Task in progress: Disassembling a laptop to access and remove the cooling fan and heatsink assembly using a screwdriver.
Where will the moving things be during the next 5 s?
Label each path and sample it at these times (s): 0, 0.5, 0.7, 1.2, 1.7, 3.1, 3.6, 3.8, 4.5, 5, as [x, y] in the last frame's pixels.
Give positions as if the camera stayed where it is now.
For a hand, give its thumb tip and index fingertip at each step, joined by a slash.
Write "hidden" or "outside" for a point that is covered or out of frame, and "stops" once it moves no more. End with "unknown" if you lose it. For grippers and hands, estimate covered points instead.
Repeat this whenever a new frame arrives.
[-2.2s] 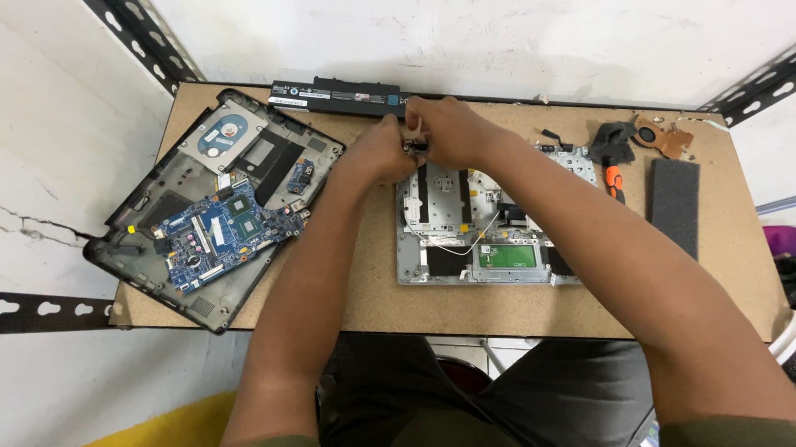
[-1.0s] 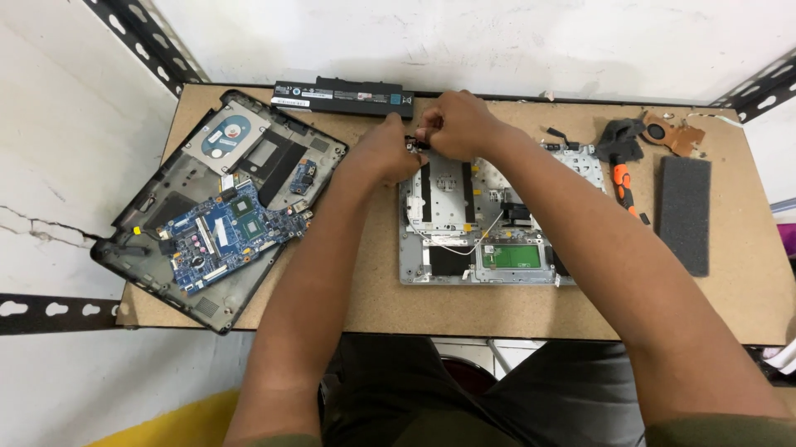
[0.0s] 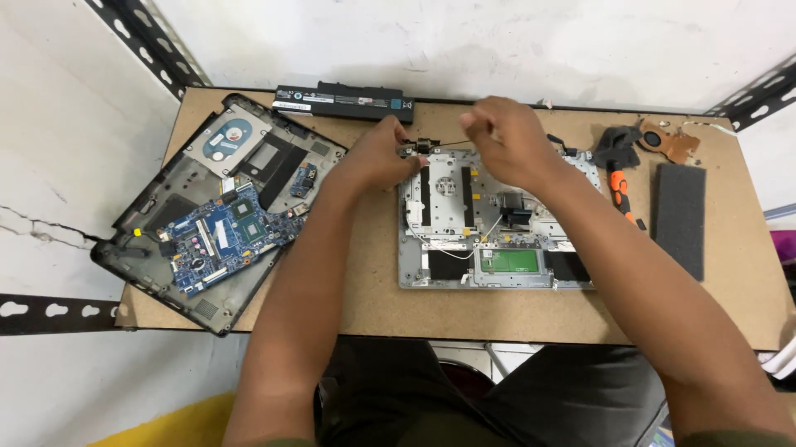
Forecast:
left hand: [421, 162]/[406, 146] [404, 159]/[400, 132] [388, 150]/[395, 131] [403, 145]/[413, 130] [422, 147]/[423, 138] [424, 140]/[415, 123] [426, 145]/[420, 131] [428, 146]/[424, 136] stops
right hand: [467, 122]/[478, 139] [596, 125]/[589, 108] [610, 128]/[601, 108] [608, 131]/[593, 122] [609, 140]/[596, 125] [604, 150]/[602, 132] [600, 152]/[600, 135] [604, 147]/[600, 136] [575, 154]/[571, 146] [570, 153]/[567, 147]

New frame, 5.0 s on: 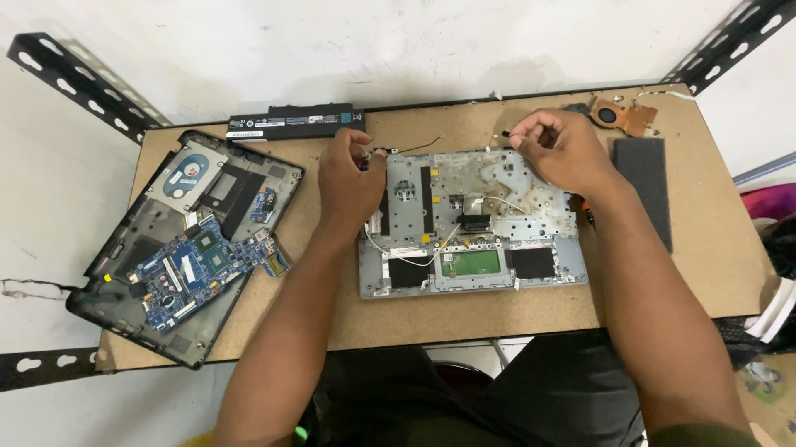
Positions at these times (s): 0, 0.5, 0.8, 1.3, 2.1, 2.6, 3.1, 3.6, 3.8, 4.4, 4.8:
left hand: [379, 156]/[369, 146] [378, 149]/[372, 141] [386, 152]/[376, 150] [400, 175]/[385, 165] [390, 165]/[378, 150] [386, 164]/[379, 151] [388, 166]/[381, 153] [389, 165]/[388, 154] [387, 165]/[387, 157] [380, 160]/[375, 147] [369, 176]/[359, 148]
right hand: [516, 144]/[512, 139] [519, 130]/[517, 125] [522, 128]/[523, 121] [535, 124]/[531, 117] [525, 150]/[519, 132] [524, 151]/[521, 137] [526, 157]/[519, 152] [526, 157]/[518, 153] [526, 154]/[518, 150] stops

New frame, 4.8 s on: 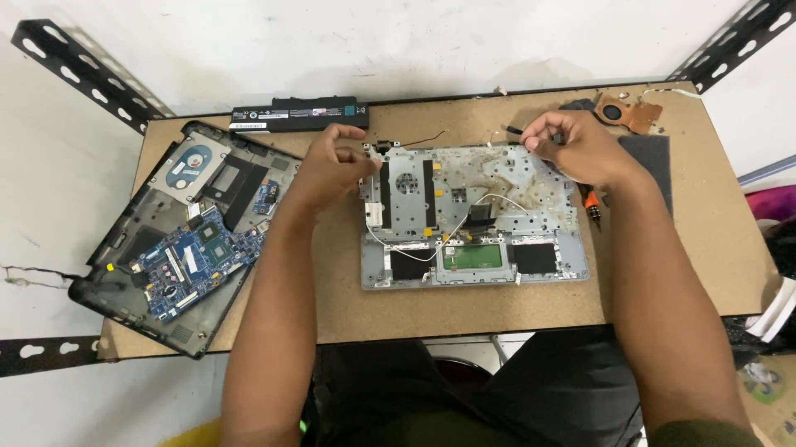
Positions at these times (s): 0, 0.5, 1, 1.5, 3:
left hand: [373, 170]/[363, 141] [372, 184]/[363, 151] [366, 217]/[368, 155] [363, 222]/[369, 154] [371, 184]/[375, 160]

